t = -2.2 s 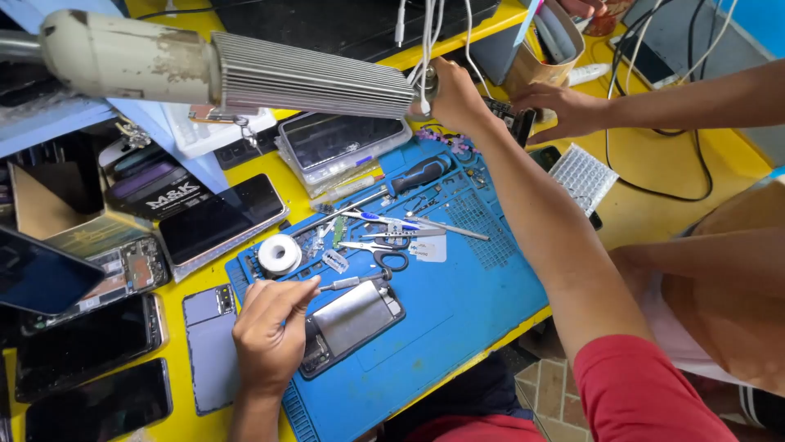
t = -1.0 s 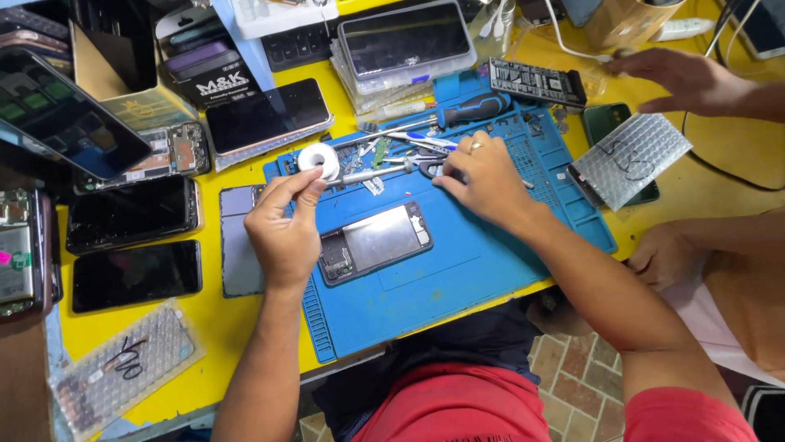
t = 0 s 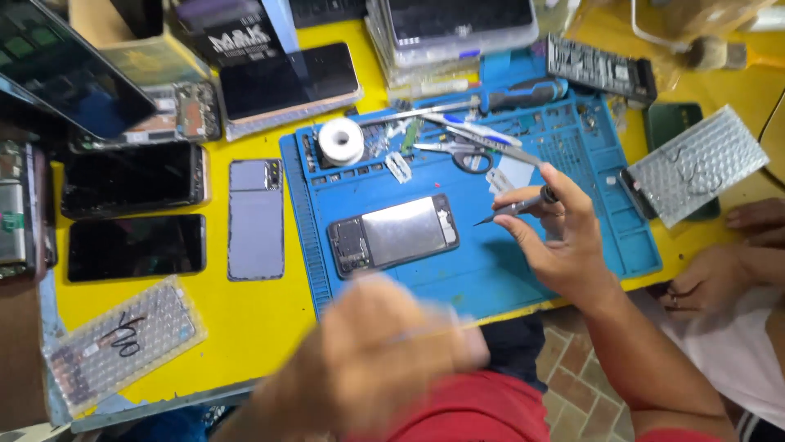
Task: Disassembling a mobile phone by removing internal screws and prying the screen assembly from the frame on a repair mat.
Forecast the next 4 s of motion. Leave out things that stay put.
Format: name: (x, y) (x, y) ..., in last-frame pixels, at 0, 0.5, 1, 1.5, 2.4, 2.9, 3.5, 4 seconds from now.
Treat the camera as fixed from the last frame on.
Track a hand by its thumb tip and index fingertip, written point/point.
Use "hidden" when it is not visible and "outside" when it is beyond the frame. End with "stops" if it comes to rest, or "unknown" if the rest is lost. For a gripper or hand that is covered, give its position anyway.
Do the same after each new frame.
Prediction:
slim metal precision screwdriver: (520, 206) (511, 235) (493, 263) (487, 266) (483, 271) (472, 266) (474, 274) (476, 281)
left hand: (396, 329)/(402, 320) (407, 283)/(405, 228) (412, 290)/(404, 234) (412, 291)/(403, 235) (405, 220)/(401, 190) (451, 250)/(443, 247) (449, 268)/(443, 264) (452, 267)/(449, 268)
right hand: (503, 226)/(539, 175) (501, 253)/(533, 210) (488, 276)/(501, 249) (485, 274)/(492, 253) (474, 283)/(488, 264) (480, 296)/(471, 272) (472, 281)/(455, 276) (486, 294)/(478, 289)

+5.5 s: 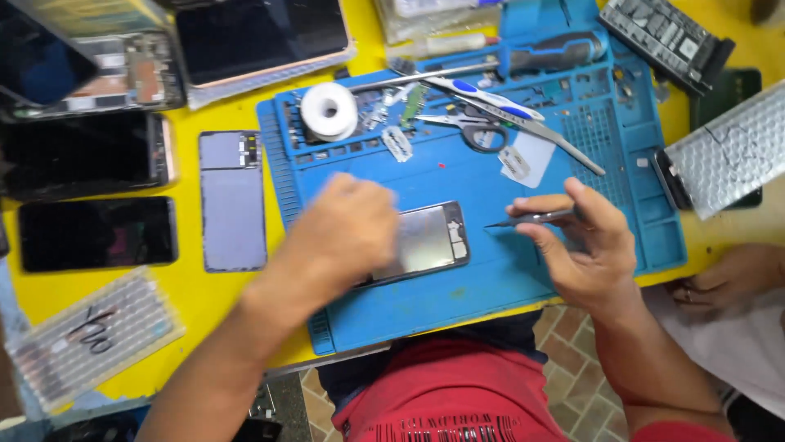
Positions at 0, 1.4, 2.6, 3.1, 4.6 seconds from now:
slim metal precision screwdriver: (535, 219) (484, 228) (495, 218) (501, 222) (541, 158)
left hand: (386, 228)/(385, 237) (253, 224)/(247, 231) (454, 223)/(450, 234) (464, 220)/(465, 235) (225, 224)/(222, 225)
right hand: (525, 229)/(570, 180) (483, 245)/(498, 226) (505, 234)/(505, 198) (513, 234)/(516, 200) (536, 156)/(579, 107)

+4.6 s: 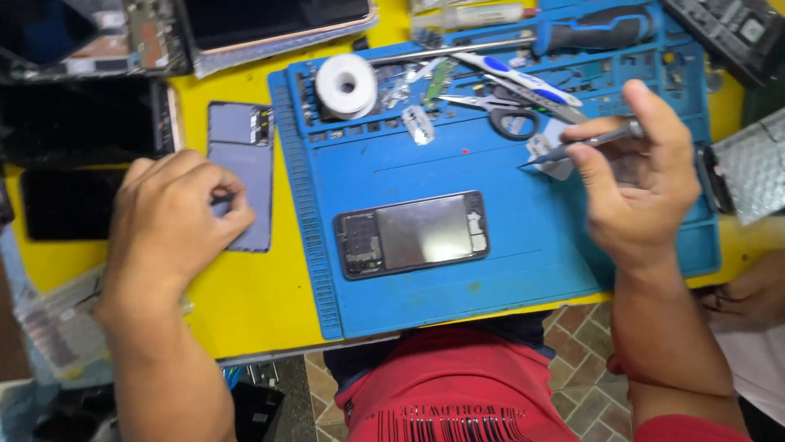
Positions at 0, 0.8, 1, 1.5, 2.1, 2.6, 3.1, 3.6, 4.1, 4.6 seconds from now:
opened smartphone with exposed battery: (412, 235) (431, 234) (449, 235) stops
slim metal precision screwdriver: (581, 145) (488, 143) (460, 169) (430, 199) hidden hidden hidden hidden hidden (478, 170)
left hand: (236, 200)/(233, 201) (396, 279)/(407, 200) (413, 270)/(417, 200) (396, 216)/(414, 210) (399, 210)/(408, 212) (403, 213)/(409, 211) (402, 208)/(406, 207) (406, 211)/(400, 206) (408, 203)/(411, 213) (421, 202)/(425, 221)
right hand: (575, 143)/(633, 89) (489, 148)/(507, 78) (463, 174)/(473, 112) (444, 205)/(434, 170) (428, 220)/(402, 223) (414, 223)/(385, 236) (430, 224)/(402, 196) (433, 222)/(411, 195) (447, 239)/(419, 214) (516, 166)/(505, 167)

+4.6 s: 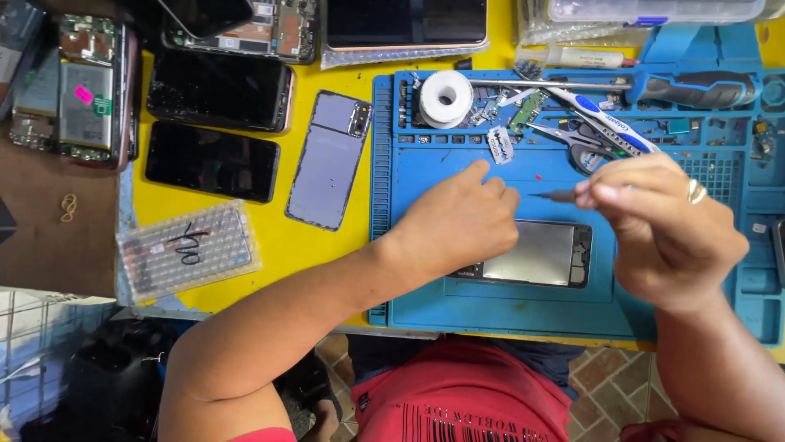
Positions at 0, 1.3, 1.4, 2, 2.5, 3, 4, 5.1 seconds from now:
slim metal precision screwdriver: (567, 196) hidden hidden (507, 255) (493, 232) (501, 248) (605, 175) (583, 175)
left hand: (487, 219)/(487, 237) (328, 177)/(324, 172) (336, 174)/(331, 173) (480, 248)/(470, 239) (482, 246)/(471, 230) (481, 248)/(475, 243) (482, 242)/(491, 271) (472, 239)/(475, 242)
right hand: (605, 199)/(594, 198) (535, 247)/(513, 229) (532, 247)/(512, 230) (506, 294)/(494, 266) (502, 286)/(495, 252) (516, 291)/(501, 258) (643, 166)/(618, 148) (567, 177)/(578, 134)

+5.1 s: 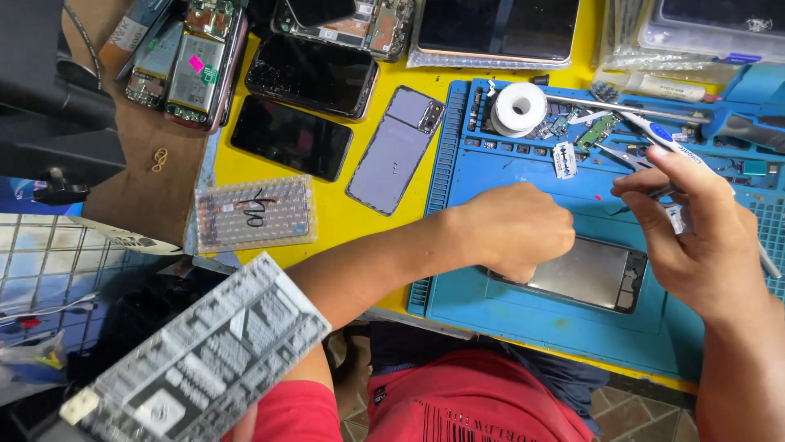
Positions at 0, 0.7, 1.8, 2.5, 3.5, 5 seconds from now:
slim metal precision screwdriver: (653, 196) (654, 196) (537, 221) hidden hidden (548, 208)
left hand: (523, 247)/(526, 250) (394, 164)/(394, 164) (498, 222)/(513, 220) (497, 225)/(505, 222) (498, 222)/(501, 220) (497, 218)/(506, 218)
right hand: (634, 198)/(655, 155) (637, 203)/(655, 157) (543, 240)/(557, 202) (542, 240)/(511, 222) (532, 236)/(517, 215) (558, 213)/(563, 181)

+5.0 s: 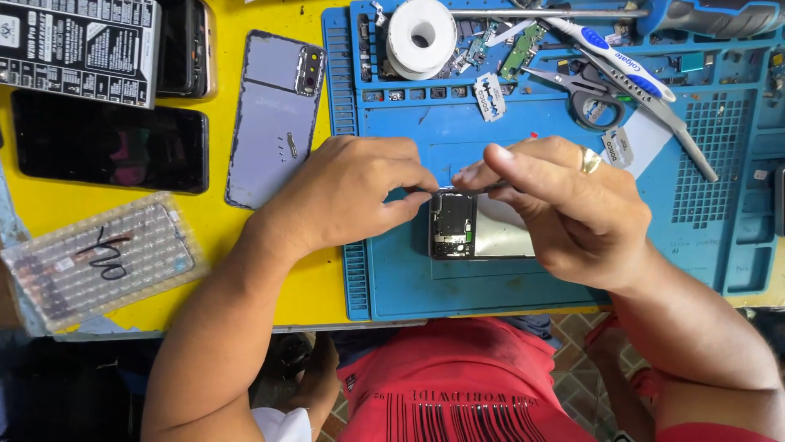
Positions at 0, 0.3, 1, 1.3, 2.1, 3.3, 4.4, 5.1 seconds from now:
slim metal precision screwdriver: (481, 187) (471, 190) hidden hidden hidden (462, 209) hidden (599, 122)
left hand: (422, 195)/(434, 191) (423, 197)/(440, 190) (428, 194)/(437, 189) (427, 197)/(420, 194) (429, 216)/(434, 195) (423, 197)/(432, 198) (426, 196)/(430, 193) (409, 180)/(413, 180)
right hand: (493, 185)/(494, 153) (499, 181)/(482, 161) (445, 238)/(443, 221) (458, 226)/(439, 202) (462, 228)/(443, 224) (482, 229)/(464, 188) (476, 214)/(448, 213) (617, 107)/(704, 46)

